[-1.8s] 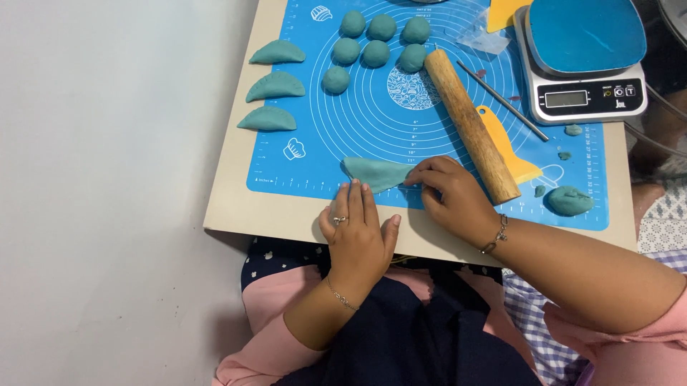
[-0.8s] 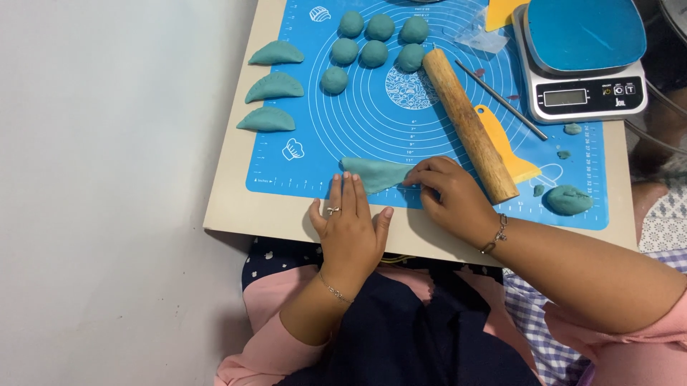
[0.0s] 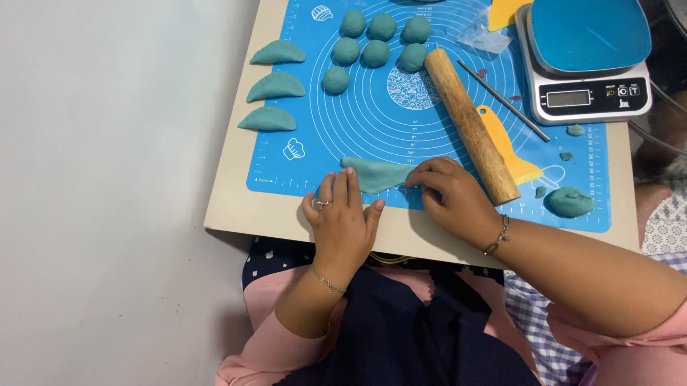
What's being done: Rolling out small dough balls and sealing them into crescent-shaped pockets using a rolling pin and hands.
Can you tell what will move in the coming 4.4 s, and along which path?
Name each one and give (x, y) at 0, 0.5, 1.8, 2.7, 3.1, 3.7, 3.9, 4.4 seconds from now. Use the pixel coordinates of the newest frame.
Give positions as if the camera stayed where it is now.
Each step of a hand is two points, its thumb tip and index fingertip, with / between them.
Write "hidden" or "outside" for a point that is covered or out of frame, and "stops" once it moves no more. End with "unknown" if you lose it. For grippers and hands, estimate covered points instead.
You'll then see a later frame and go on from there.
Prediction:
left hand: (384, 199)/(352, 171) (372, 195)/(341, 166) (379, 187)/(342, 158) (371, 195)/(345, 162) (355, 334)/(343, 340) (343, 373)/outside (296, 368)/(282, 381) (306, 277)/(311, 270)
right hand: (429, 184)/(409, 182) (429, 184)/(409, 182) (426, 170)/(406, 158) (427, 167)/(404, 159) (426, 178)/(402, 168) (415, 176)/(393, 168) (415, 175)/(394, 166) (420, 164)/(397, 160)

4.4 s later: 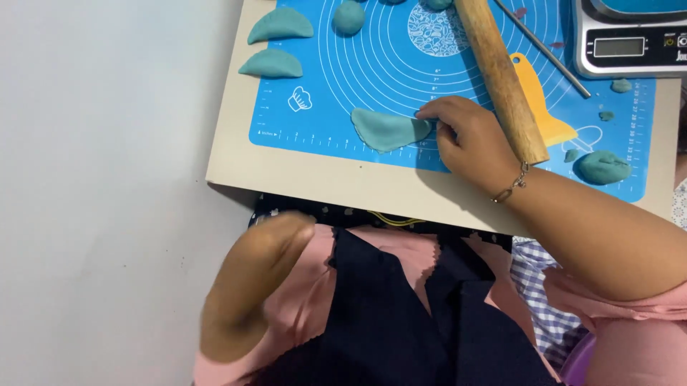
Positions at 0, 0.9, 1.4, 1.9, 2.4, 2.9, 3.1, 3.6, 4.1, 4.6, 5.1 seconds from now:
left hand: (311, 238)/(316, 231) (391, 145)/(354, 110) (389, 145)/(351, 104) (395, 150)/(357, 110) (396, 150)/(358, 116) (401, 146)/(357, 109) (398, 143)/(355, 106) (403, 149)/(358, 108) (415, 164)/(360, 118) (410, 158)/(359, 120) (413, 164)/(359, 127)
right hand: (445, 120)/(418, 114) (447, 121)/(423, 115) (447, 121)/(425, 115) (448, 122)/(427, 115) (448, 121)/(427, 116) (447, 122)/(427, 116) (447, 122)/(427, 112) (429, 140)/(409, 117) stops

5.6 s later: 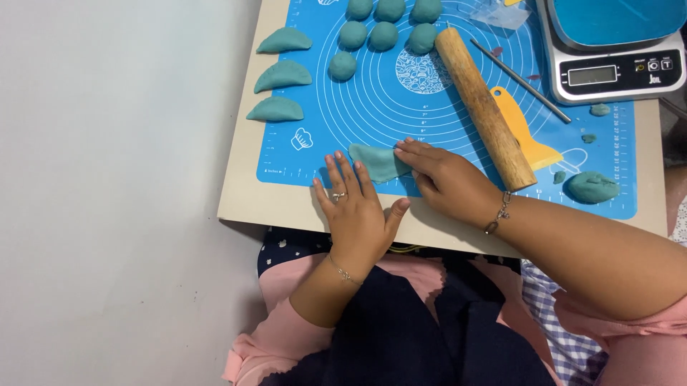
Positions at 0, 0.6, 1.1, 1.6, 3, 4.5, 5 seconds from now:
left hand: (410, 197)/(358, 163) (410, 202)/(356, 169) (413, 206)/(362, 171) (412, 209)/(378, 176) (388, 204)/(376, 177) (393, 211)/(382, 181) (391, 210)/(379, 181)

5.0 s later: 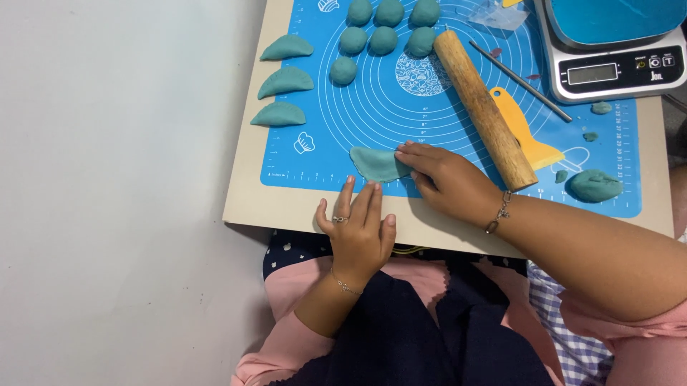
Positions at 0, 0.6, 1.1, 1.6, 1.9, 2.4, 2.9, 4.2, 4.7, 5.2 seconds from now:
left hand: (393, 214)/(380, 185) (405, 211)/(384, 181) (407, 212)/(381, 183) (406, 212)/(382, 182) (410, 213)/(384, 179) (365, 193)/(355, 167) (370, 187)/(361, 166) stops
right hand: (417, 173)/(399, 156) (417, 174)/(398, 158) (416, 175)/(399, 158) (417, 174)/(398, 159) (418, 173)/(400, 158) (409, 198)/(392, 183) (395, 202)/(387, 186) (429, 187)/(414, 167) stops

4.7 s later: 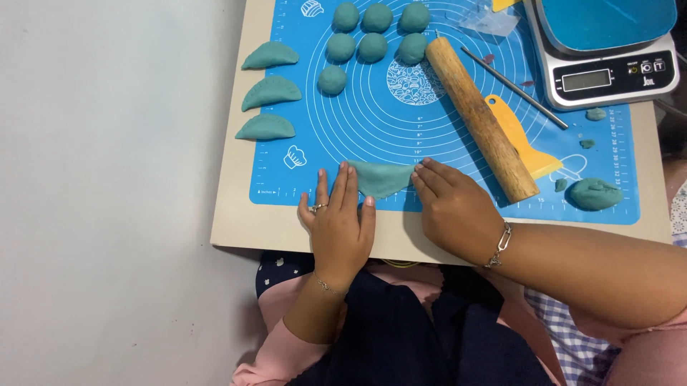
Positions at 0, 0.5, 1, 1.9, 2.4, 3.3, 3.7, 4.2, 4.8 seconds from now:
left hand: (372, 199)/(355, 171) (370, 198)/(355, 170) (371, 199)/(353, 171) (370, 200)/(355, 173) (373, 206)/(360, 180) (438, 220)/(423, 180) (437, 221)/(415, 183) (437, 221)/(409, 187) (424, 217)/(403, 189)
right hand: (428, 190)/(412, 173) (432, 191)/(416, 174) (425, 197)/(406, 177) (422, 195)/(407, 176) (427, 185)/(413, 171) (443, 165)/(420, 159) stops

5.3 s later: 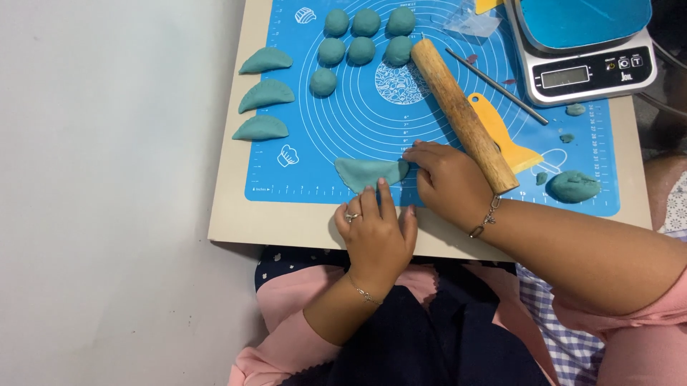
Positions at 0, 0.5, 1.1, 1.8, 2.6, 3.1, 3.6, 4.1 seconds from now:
left hand: (410, 206)/(384, 181) (407, 205)/(382, 178) (411, 209)/(379, 181) (411, 213)/(377, 185) (393, 208)/(368, 184) (386, 207)/(363, 180) (380, 205)/(356, 178) (375, 202)/(352, 174)

